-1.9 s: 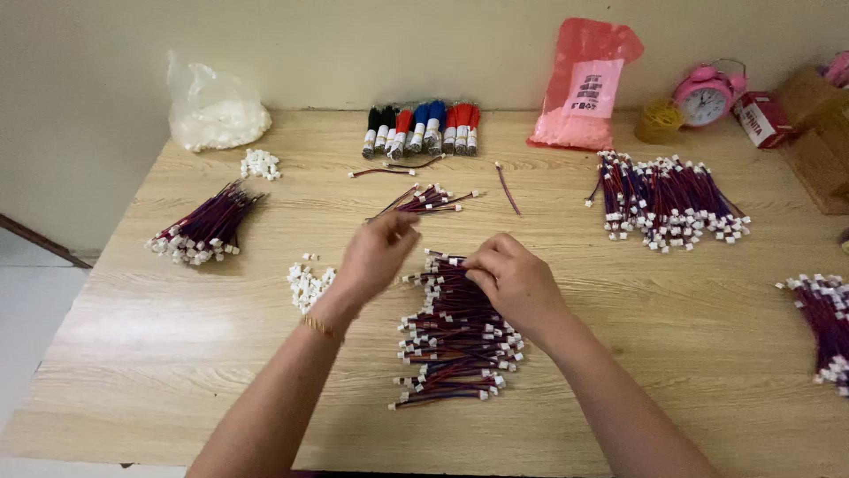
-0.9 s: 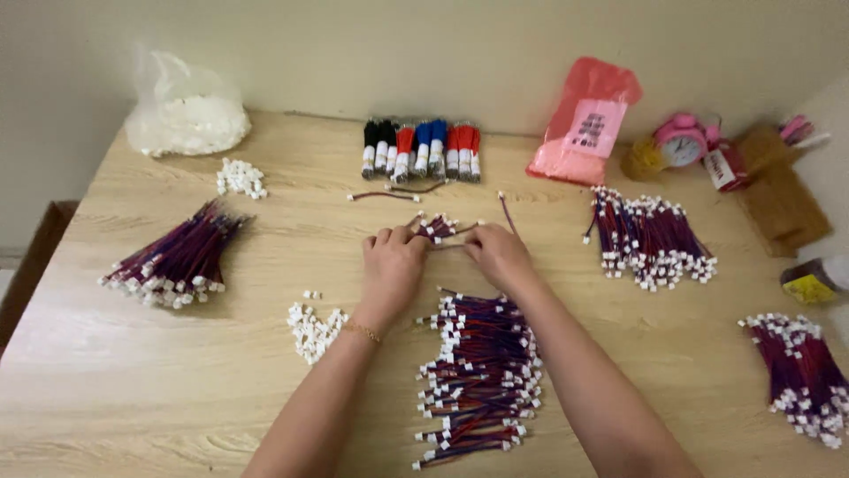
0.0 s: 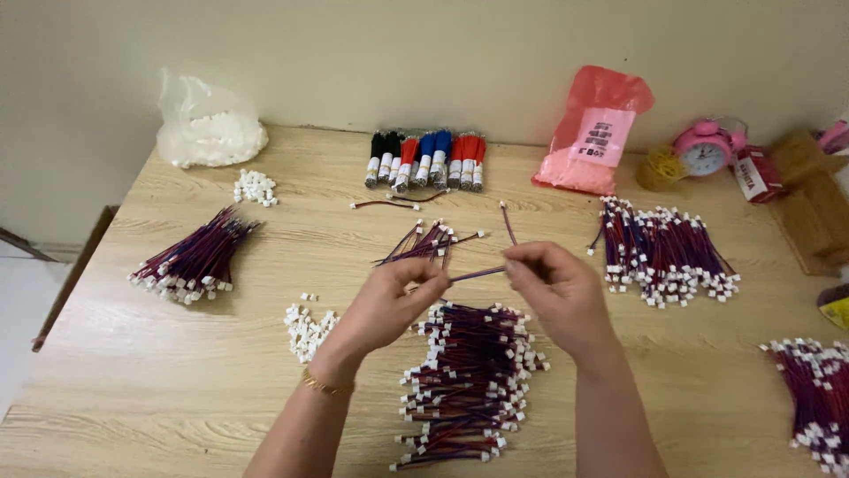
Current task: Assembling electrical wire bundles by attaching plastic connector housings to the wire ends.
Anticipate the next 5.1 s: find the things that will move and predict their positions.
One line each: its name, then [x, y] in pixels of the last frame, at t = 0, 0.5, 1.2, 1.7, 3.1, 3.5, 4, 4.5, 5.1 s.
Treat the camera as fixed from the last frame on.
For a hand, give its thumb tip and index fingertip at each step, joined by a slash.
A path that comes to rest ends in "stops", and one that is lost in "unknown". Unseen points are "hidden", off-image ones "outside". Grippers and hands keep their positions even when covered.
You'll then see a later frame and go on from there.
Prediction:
red and blue wire pair: [471, 275] [460, 268] [483, 271] [476, 274] [480, 285] stops
small white connector housing: hidden hidden hidden hidden hidden [430, 263] [450, 270] [449, 275] [453, 278]
left hand: [447, 288]/[450, 291] [443, 271]/[446, 273] [430, 257]/[441, 256] [438, 269]/[442, 270] [331, 295]/[326, 286] [425, 271]/[429, 254] [445, 272]/[447, 264] [443, 278]/[448, 268] [448, 278]/[453, 268]
right hand: [508, 270]/[504, 255] [491, 252]/[489, 246] [467, 271]/[466, 273] [459, 272]/[462, 276] [460, 283]/[457, 281] [466, 282]/[463, 284] [471, 285]/[474, 287] [460, 279]/[464, 285] [463, 283]/[469, 286]

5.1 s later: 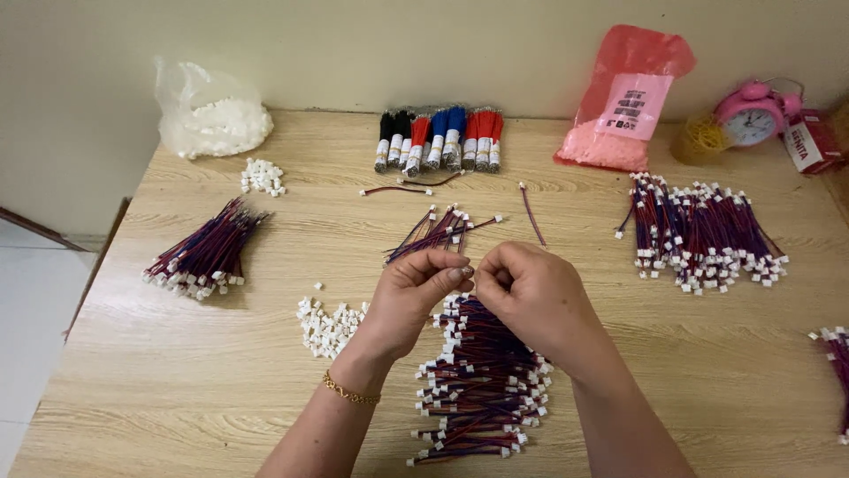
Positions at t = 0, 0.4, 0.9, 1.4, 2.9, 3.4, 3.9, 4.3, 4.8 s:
red and blue wire pair: [501, 279] [502, 276] [501, 269] [500, 270] [495, 296] stops
red and blue wire pair: hidden hidden hidden hidden [457, 256] [469, 253] [474, 238] [481, 218] [477, 229]
left hand: [462, 271]/[466, 260] [467, 268]/[471, 259] [455, 260]/[461, 251] [454, 261]/[461, 252] [460, 306]/[467, 305] [451, 296]/[452, 282] [435, 250]/[434, 228] [495, 220]/[502, 202] [498, 236]/[511, 227]
right hand: [477, 278]/[484, 281] [475, 274]/[481, 280] [477, 267]/[471, 265] [478, 267]/[486, 276] [475, 220]/[480, 220] [462, 224]/[473, 228] [471, 205]/[475, 206] [506, 210]/[498, 196] [507, 218]/[497, 210]

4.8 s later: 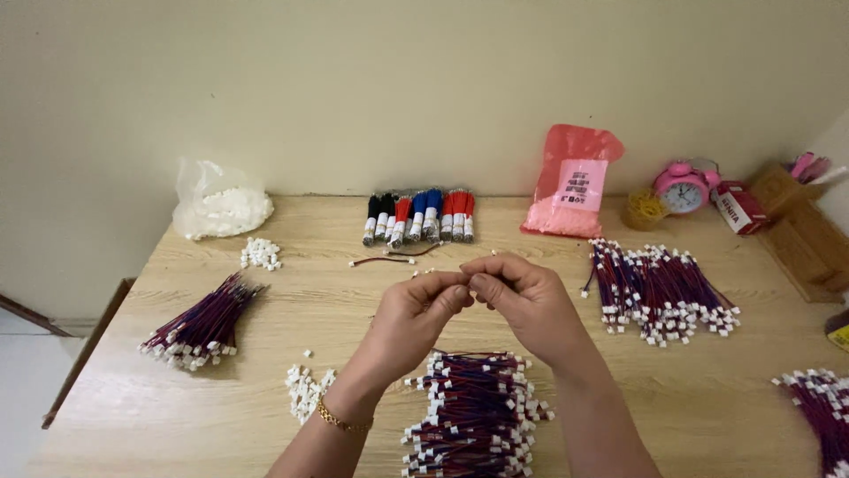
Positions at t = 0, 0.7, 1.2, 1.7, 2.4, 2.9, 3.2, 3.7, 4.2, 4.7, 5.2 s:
red and blue wire pair: [448, 285] [470, 284] [448, 296] [476, 297] [475, 295] [465, 319] [457, 315] [467, 319] [484, 318] stops
small white connector housing: hidden hidden hidden hidden hidden hidden hidden [377, 309] [446, 310] stops
left hand: [466, 290]/[478, 284] [428, 298]/[432, 304] [442, 304]/[443, 303] [430, 290]/[439, 288] [435, 295]/[440, 296] [403, 324]/[400, 308] [319, 352]/[312, 342] [374, 315]/[379, 305] [435, 305]/[444, 297] [432, 305]/[441, 300] [441, 308]/[447, 300]
right hand: [473, 275]/[465, 270] [517, 268]/[522, 253] [454, 306]/[453, 306] [459, 301]/[459, 308] [460, 296]/[457, 300] [448, 323]/[447, 322] [437, 321]/[437, 323] [451, 322]/[452, 325] [460, 319]/[467, 325] stops

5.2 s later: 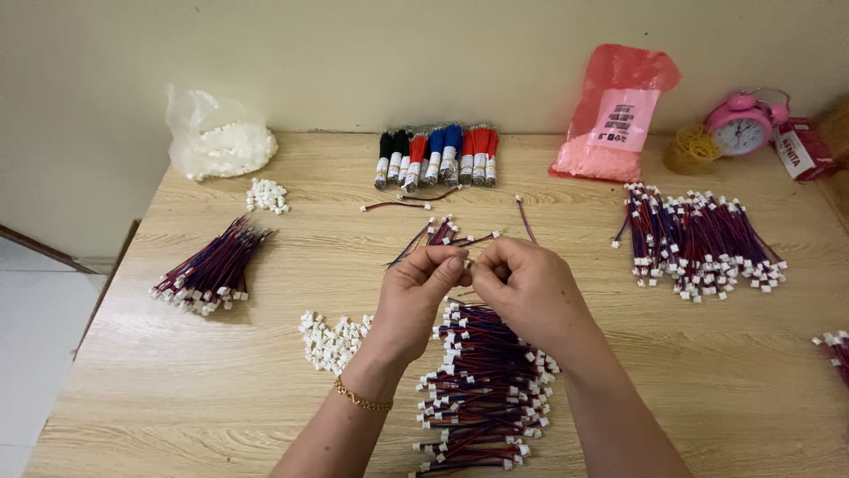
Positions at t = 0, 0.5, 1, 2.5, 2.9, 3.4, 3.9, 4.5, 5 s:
red and blue wire pair: [499, 271] [500, 268] [498, 267] [493, 303] [493, 303] [493, 303] [493, 303] hidden hidden
red and blue wire pair: [464, 243] [464, 243] [464, 243] [464, 243] [491, 224] [488, 241] [501, 246] [506, 253] [503, 254]
left hand: [458, 260]/[464, 251] [448, 252]/[454, 244] [452, 252]/[460, 244] [436, 301]/[439, 297] [477, 244]/[470, 214] [502, 242]/[510, 238] [462, 250]/[468, 251] [459, 249]/[464, 243] [463, 253]/[464, 252]
right hand: [474, 271]/[479, 279] [474, 268]/[464, 257] [484, 261]/[487, 271] [491, 238]/[494, 234] [529, 229]/[530, 222] [518, 244]/[519, 243] [516, 246]/[513, 225] [494, 249]/[491, 257] [488, 244]/[484, 257]

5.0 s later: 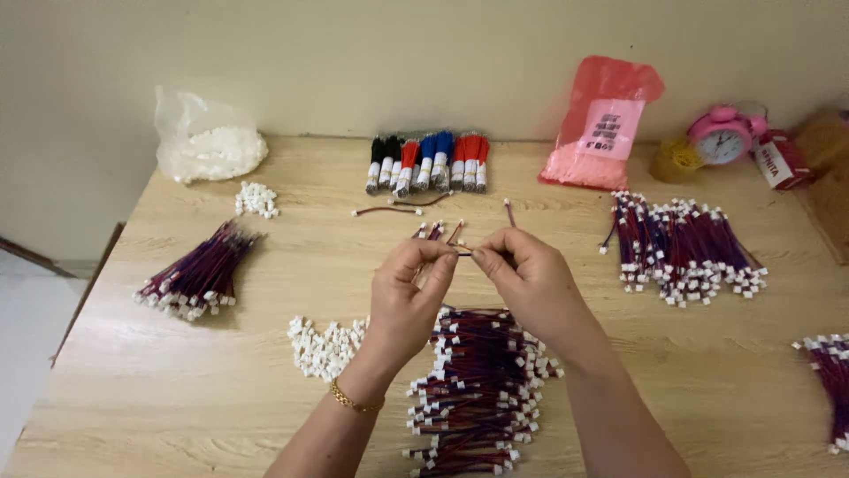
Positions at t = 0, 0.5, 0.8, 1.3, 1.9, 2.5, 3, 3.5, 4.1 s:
red and blue wire pair: [492, 258] [472, 263] [466, 278] [479, 281] [483, 281] [483, 283] stops
small white connector housing: hidden hidden hidden [388, 280] [442, 269] [444, 273] [446, 275] [450, 278] [456, 280]
left hand: [453, 256]/[454, 255] [385, 268]/[379, 244] [378, 317]/[370, 311] [395, 293]/[392, 288] [431, 267]/[438, 259] [435, 276]/[440, 263] [438, 279]/[444, 266] [444, 277]/[448, 266] [454, 279]/[457, 268]
right hand: [478, 248]/[474, 260] [451, 263]/[450, 263] [446, 276]/[445, 279] [456, 280]/[458, 285] [460, 279]/[467, 285] stops

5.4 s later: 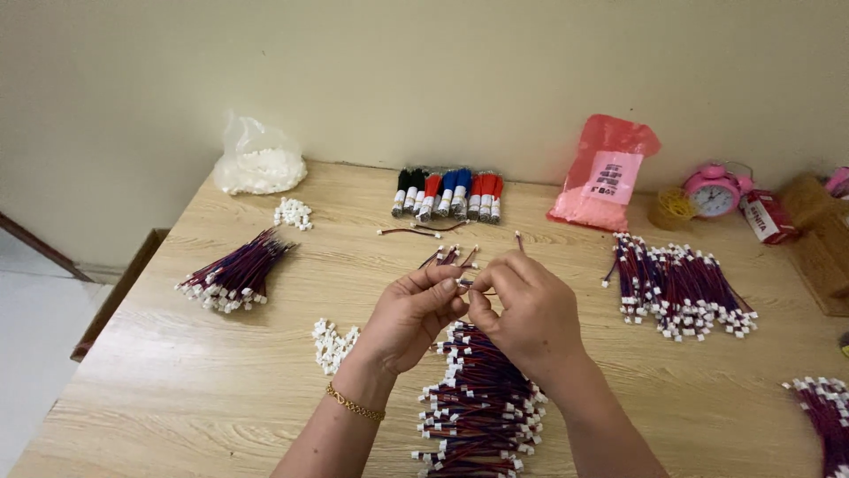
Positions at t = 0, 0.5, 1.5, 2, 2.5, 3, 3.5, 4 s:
red and blue wire pair: [494, 292] [485, 312] [489, 321] [489, 321] hidden hidden hidden hidden
red and blue wire pair: hidden hidden [471, 253] [489, 287] [481, 293] [486, 289] [483, 284] [498, 288]
small white connector housing: [462, 283] [459, 301] hidden hidden hidden hidden hidden hidden
left hand: [451, 283]/[459, 273] [457, 303]/[458, 296] [444, 267]/[443, 247] [480, 291]/[486, 294] [451, 299]/[457, 302] [433, 280]/[444, 276] [445, 285]/[449, 287] [389, 288]/[383, 267]
right hand: [479, 287]/[481, 295] [466, 304]/[475, 309] [504, 254]/[502, 252] [513, 292]/[499, 279] [486, 295]/[485, 282] [473, 290]/[471, 294] [472, 285]/[468, 278] [482, 285]/[479, 288]

